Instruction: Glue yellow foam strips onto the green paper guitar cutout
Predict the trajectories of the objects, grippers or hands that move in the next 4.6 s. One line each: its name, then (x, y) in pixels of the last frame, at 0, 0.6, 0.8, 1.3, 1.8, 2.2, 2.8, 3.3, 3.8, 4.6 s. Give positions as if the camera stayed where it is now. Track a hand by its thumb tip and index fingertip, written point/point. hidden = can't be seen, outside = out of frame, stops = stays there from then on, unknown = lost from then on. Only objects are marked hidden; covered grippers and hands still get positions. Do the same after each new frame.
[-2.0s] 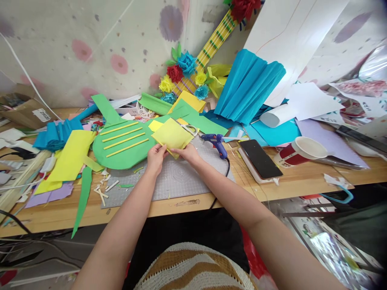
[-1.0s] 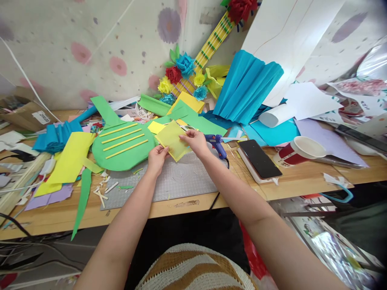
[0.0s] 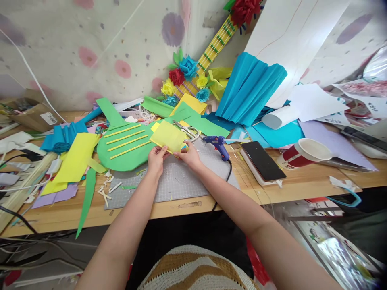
small yellow sheet with a rolled edge: (169, 137) (172, 139) (172, 141) (177, 149) (179, 150) (175, 149) (176, 149) (176, 148) (177, 148) (179, 151)
blue hot glue gun: (218, 143) (218, 143) (218, 143) (217, 143) (225, 136) (197, 150) (195, 152) (195, 152) (193, 150) (193, 146)
left hand: (168, 144)/(164, 148) (166, 145)/(166, 148) (166, 145)/(165, 148) (167, 147)/(169, 148) (170, 149)/(172, 150) (168, 148)/(169, 146) stops
right hand: (173, 154)/(181, 144) (176, 155)/(183, 146) (179, 155)/(184, 148) (219, 157)/(227, 158) (215, 142)/(218, 144) (196, 156)/(203, 159) (192, 161)/(201, 162) (191, 161)/(202, 161) (190, 159)/(199, 159) (189, 155)/(200, 156)

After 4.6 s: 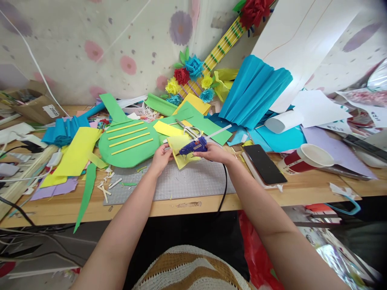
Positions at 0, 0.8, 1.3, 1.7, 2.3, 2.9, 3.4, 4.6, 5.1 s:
small yellow sheet with a rolled edge: (181, 151) (183, 154) (186, 155) (188, 157) (189, 155) (183, 148) (173, 139) stops
blue hot glue gun: (196, 146) (195, 141) (195, 139) (196, 137) (200, 132) (224, 141) (227, 141) (231, 144) (231, 144)
left hand: (174, 147)/(173, 145) (176, 148)/(176, 146) (179, 149)/(178, 147) (179, 150)/(179, 148) (179, 151)/(178, 149) (174, 148)/(171, 146) (168, 145)/(164, 145) (166, 144)/(162, 144) (165, 144)/(160, 144)
right hand: (191, 154)/(201, 156) (190, 149)/(199, 151) (190, 146)/(197, 148) (191, 144)/(196, 146) (197, 137)/(203, 143) (217, 145)/(223, 150) (216, 151)/(226, 154) (181, 151)/(189, 143) (178, 154)/(184, 140)

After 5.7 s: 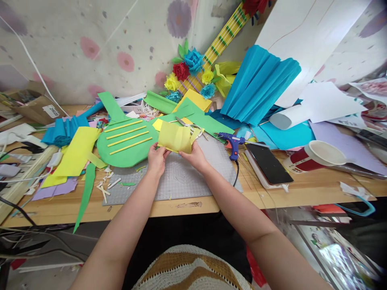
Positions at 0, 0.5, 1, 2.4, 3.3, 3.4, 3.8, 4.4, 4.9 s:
small yellow sheet with a rolled edge: (176, 137) (177, 136) (177, 136) (178, 141) (187, 154) (187, 154) (187, 153) (175, 134) (178, 136)
left hand: (166, 145)/(159, 143) (165, 145)/(159, 142) (164, 143)/(156, 143) (172, 146)/(170, 144) (181, 152)/(180, 148) (181, 153)/(180, 149) (182, 152)/(177, 151) (174, 144)/(171, 140) (168, 144)/(170, 145)
right hand: (179, 153)/(185, 137) (179, 150)/(185, 136) (178, 151)/(184, 137) (182, 149)/(184, 140) (189, 143)/(192, 148) (188, 143)/(192, 148) (188, 143)/(192, 146) (180, 148)/(187, 141) (185, 145)/(192, 141)

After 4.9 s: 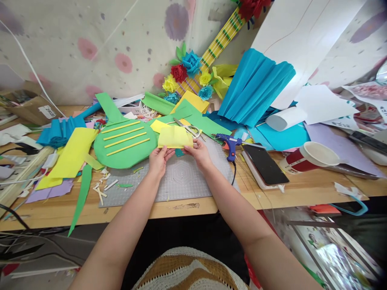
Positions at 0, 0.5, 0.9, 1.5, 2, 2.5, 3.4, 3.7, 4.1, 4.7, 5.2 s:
small yellow sheet with a rolled edge: (175, 137) (175, 136) (174, 137) (173, 137) (168, 138) (161, 141) (168, 139) (167, 138) (163, 140) (175, 144) (175, 142)
blue hot glue gun: (230, 143) (230, 143) (230, 143) (230, 143) (230, 143) (230, 143) (230, 143) (230, 143) (228, 142) (221, 128) (220, 134)
left hand: (166, 146)/(167, 146) (165, 144)/(165, 146) (165, 144)/(166, 145) (165, 143)/(167, 146) (171, 146)/(170, 146) (168, 145)/(168, 144) (175, 144)/(175, 144) (173, 146)/(172, 147) (170, 144)/(167, 145) (171, 147)/(169, 143) (168, 147)/(165, 145)
right hand: (183, 147)/(190, 142) (184, 146)/(190, 144) (182, 147)/(187, 144) (182, 146)/(189, 145) (180, 147)/(186, 145) (186, 144)/(188, 143) (187, 147)/(190, 149) (196, 143)/(200, 146) (225, 150)/(235, 142) (214, 140)/(217, 137) (215, 143)/(216, 141)

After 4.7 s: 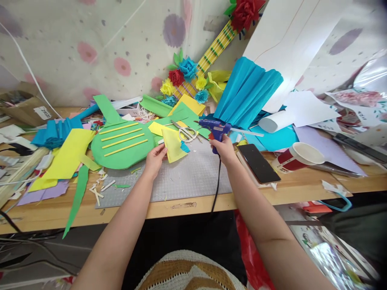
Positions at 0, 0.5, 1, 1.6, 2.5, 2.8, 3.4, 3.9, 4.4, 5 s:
small yellow sheet with a rolled edge: (173, 145) (173, 143) (165, 137) (153, 138) (147, 140) (138, 137) (149, 136) stops
blue hot glue gun: (216, 130) (216, 135) (213, 140) stops
white-handled scissors: (186, 132) (186, 132) (186, 132) (186, 132) (184, 132) (178, 147) (175, 150) stops
left hand: (169, 148)/(167, 144) (166, 148)/(163, 146) (161, 145)/(158, 146) (158, 143)/(153, 145) (154, 142)/(152, 140) (148, 142)/(145, 139) (157, 147)/(156, 143) stops
right hand: (211, 141)/(213, 138) (211, 144)/(212, 142) (212, 148)/(212, 146) (213, 150)/(221, 146) (185, 140)/(183, 135) (174, 158)/(181, 151) (170, 159)/(179, 156) stops

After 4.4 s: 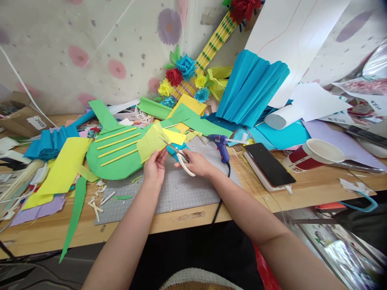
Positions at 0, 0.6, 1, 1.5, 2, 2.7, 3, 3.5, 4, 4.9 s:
small yellow sheet with a rolled edge: (151, 141) (151, 143) (151, 142) (151, 143) (152, 144) (153, 146) (154, 140) (157, 136) (158, 138) (164, 137)
white-handled scissors: (179, 154) (180, 155) (180, 154) (180, 154) (179, 153) (191, 158) (197, 159) (195, 151) (196, 152) (198, 159)
left hand: (158, 151)/(157, 148) (159, 152)/(158, 149) (158, 153)/(158, 150) (159, 153)/(158, 149) (159, 153)/(159, 149) (161, 149)/(157, 146) (161, 148)/(150, 146) (165, 147)/(157, 145) (162, 145)/(156, 144) (167, 145)/(163, 146)
right hand: (174, 165)/(182, 160) (173, 166)/(182, 161) (174, 166)/(182, 162) (173, 165)/(182, 162) (173, 164)/(184, 163) (187, 165)/(194, 166) (194, 166)/(202, 168) (191, 162)/(200, 156) (192, 160)/(203, 161) (194, 166)/(202, 166)

